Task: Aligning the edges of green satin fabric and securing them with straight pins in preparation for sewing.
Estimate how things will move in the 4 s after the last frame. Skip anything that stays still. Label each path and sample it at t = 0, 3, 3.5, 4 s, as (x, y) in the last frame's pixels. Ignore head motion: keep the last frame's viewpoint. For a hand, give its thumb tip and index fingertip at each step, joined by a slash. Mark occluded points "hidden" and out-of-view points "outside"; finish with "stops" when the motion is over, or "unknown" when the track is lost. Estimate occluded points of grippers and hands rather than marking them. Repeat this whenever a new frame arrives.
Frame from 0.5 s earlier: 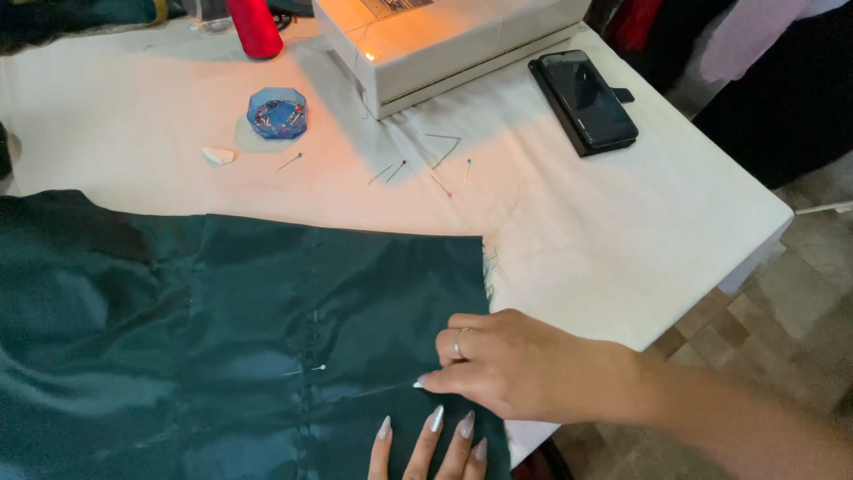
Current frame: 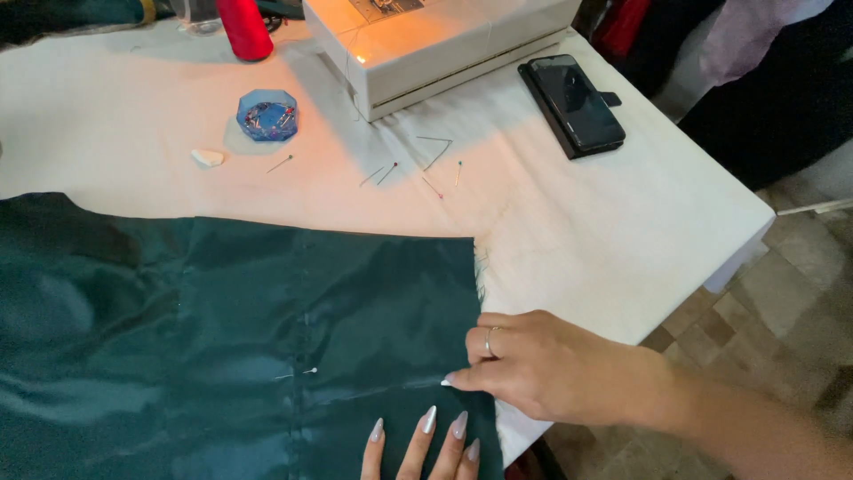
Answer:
right hand: (481, 379)/(455, 375) (473, 172)/(473, 173) (467, 161)/(449, 165) (465, 170)/(451, 173)

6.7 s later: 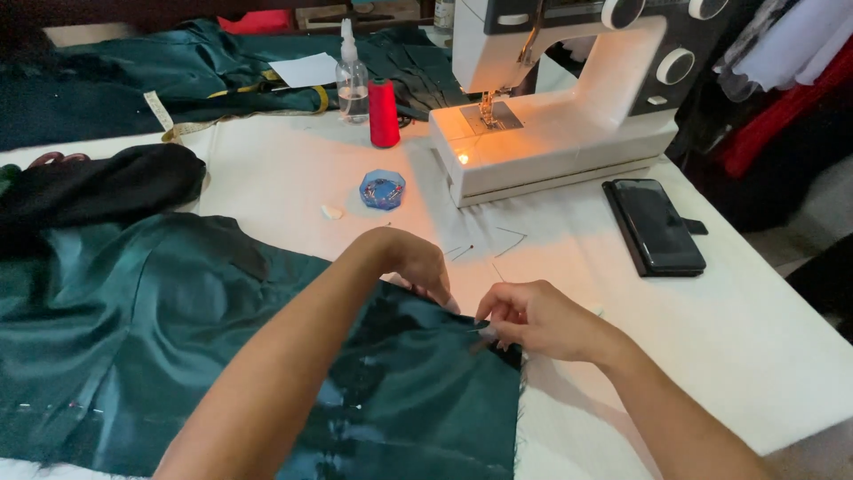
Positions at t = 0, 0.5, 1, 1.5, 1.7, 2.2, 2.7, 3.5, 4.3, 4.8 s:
green satin fabric piece: (247, 347) (245, 350) (246, 347) (244, 350) (244, 352) (244, 357) (232, 348) (264, 357) stops
green-headed straight pin: (477, 332) (481, 328) (474, 337) (468, 349) (468, 348) (460, 344) (458, 332) stops
left hand: (450, 306)/(447, 308) (451, 314)/(452, 304) (451, 324)/(459, 311) (444, 329)/(459, 318) (438, 333)/(459, 325) (438, 335)/(462, 330) (422, 297)/(417, 276) outside/(445, 396) outside outside
right hand: (491, 333)/(481, 327) (487, 332)/(491, 323) (485, 342)/(487, 331) (474, 351)/(481, 331) (475, 351)/(483, 330) (471, 348)/(487, 329) (482, 324)/(495, 304) (479, 419)/(457, 360) (534, 291)/(538, 293) (551, 304)/(555, 296)

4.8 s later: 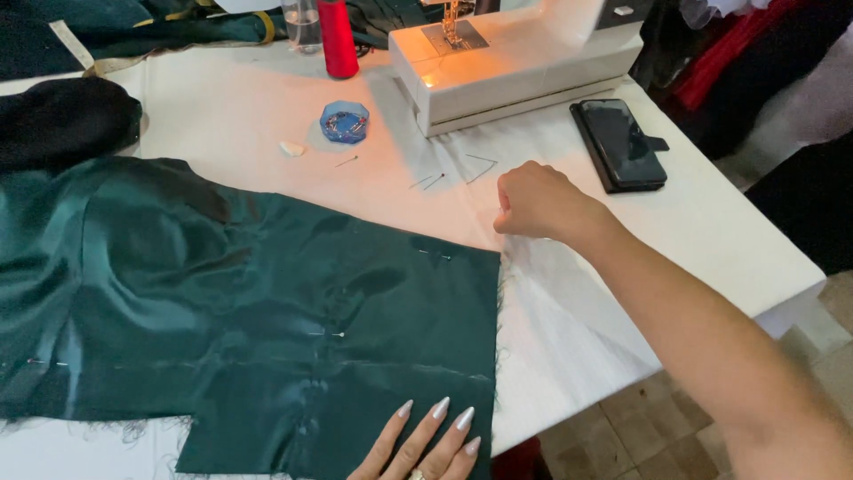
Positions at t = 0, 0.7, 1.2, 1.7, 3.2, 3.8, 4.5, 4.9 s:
red-headed straight pin: hidden (480, 194) (478, 203) (503, 277) (488, 358) (493, 360) stops
left hand: (474, 477)/(480, 437) (479, 467)/(482, 436) (483, 458)/(481, 434) (477, 433)/(477, 416) (470, 446)/(479, 378) (504, 450)/(502, 431) (474, 443)/(466, 356) (473, 443)/(464, 356)
right hand: (518, 220)/(522, 210) (491, 205)/(488, 199) (491, 208)/(477, 204) (522, 283)/(505, 277) (498, 353)/(490, 353) (508, 356)/(515, 363) (510, 358)/(528, 370) (511, 365)/(521, 378)

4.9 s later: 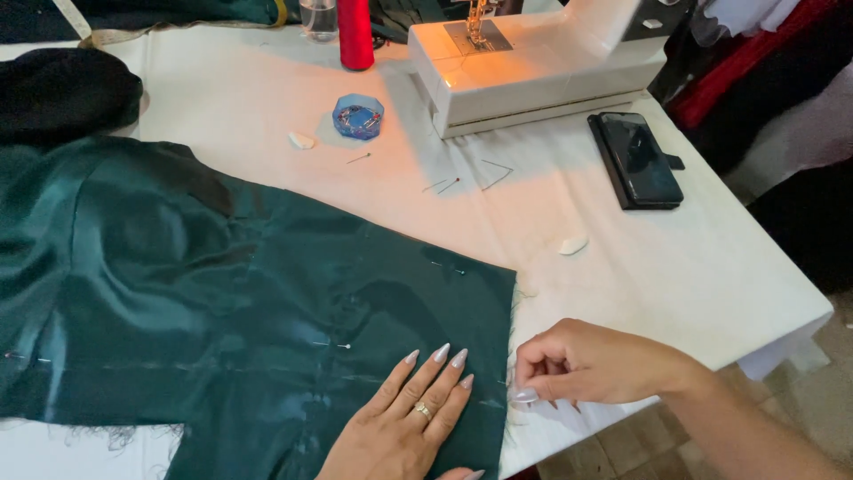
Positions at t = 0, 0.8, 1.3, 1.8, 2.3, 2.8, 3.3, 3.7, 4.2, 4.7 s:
red-headed straight pin: (508, 385) (479, 380) (489, 377) (483, 378) (483, 378) (481, 378) (491, 380) stops
left hand: (482, 471)/(475, 376) (479, 467)/(477, 383) (459, 429)/(472, 380) (460, 431)/(473, 381) (453, 421)/(469, 379) (480, 466)/(472, 381) (479, 472)/(472, 381) (479, 473)/(471, 384) (480, 471)/(481, 390) (481, 476)/(488, 394)
right hand: (524, 388)/(533, 403) (484, 390)/(507, 399) (504, 384)/(506, 389) (508, 367)/(510, 356) (497, 276)/(492, 272) (502, 374)/(531, 348) (506, 358)/(513, 292) (516, 355)/(502, 369) (508, 352)/(517, 340) (617, 298)/(627, 264)

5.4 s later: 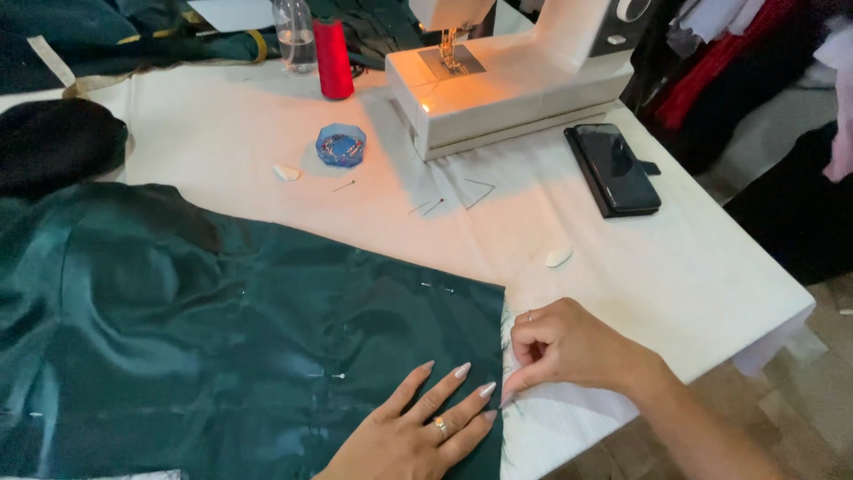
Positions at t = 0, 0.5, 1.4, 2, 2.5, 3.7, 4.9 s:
dark-headed straight pin: (432, 207) (432, 207) (433, 242) (440, 239) (434, 275) (426, 374) (435, 407)
left hand: (471, 475)/(495, 417) (484, 471)/(498, 417) (417, 233)/(422, 228) (427, 240)/(428, 240) (426, 278)/(434, 270) outside/(402, 385) (428, 450)/(419, 393)
right hand: (502, 401)/(543, 366) (488, 240)/(483, 241) (444, 242)/(448, 230) (444, 243)/(449, 243) (451, 270)/(445, 262) (434, 375)/(429, 377) (458, 402)/(461, 382)

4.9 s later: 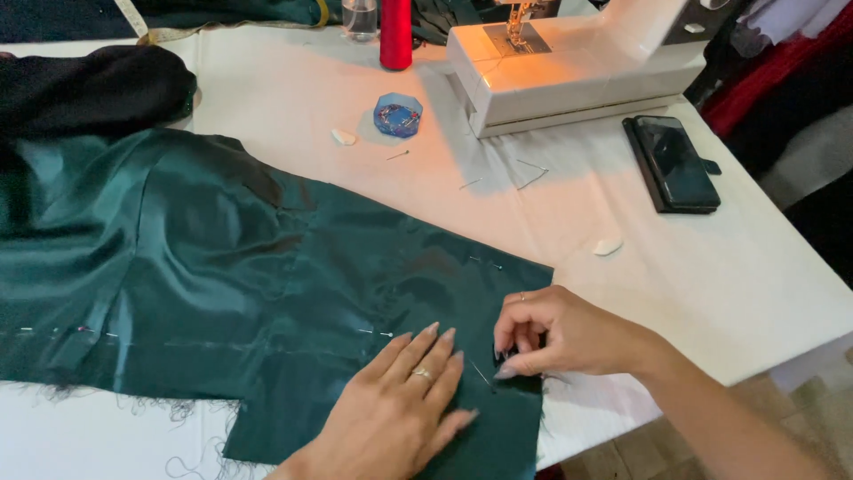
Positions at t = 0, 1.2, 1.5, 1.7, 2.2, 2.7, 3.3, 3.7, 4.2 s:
dark-headed straight pin: (482, 376) (481, 351) (479, 342) (477, 337) (479, 332) (479, 335) (483, 353) stops
left hand: (473, 416)/(466, 361) (473, 360)/(473, 356) (481, 351)/(479, 346) (475, 341)/(482, 335) (475, 346)/(485, 326) (470, 345)/(480, 333) (470, 452)/(449, 353) (467, 466)/(464, 364) (468, 468)/(464, 365)
right hand: (503, 376)/(507, 357) (489, 349)/(495, 360) (492, 337)/(499, 359) (493, 333)/(499, 355) (490, 333)/(497, 355) (490, 338)/(489, 346) (503, 350)/(508, 357) (499, 353)/(508, 360) (495, 356)/(501, 364)

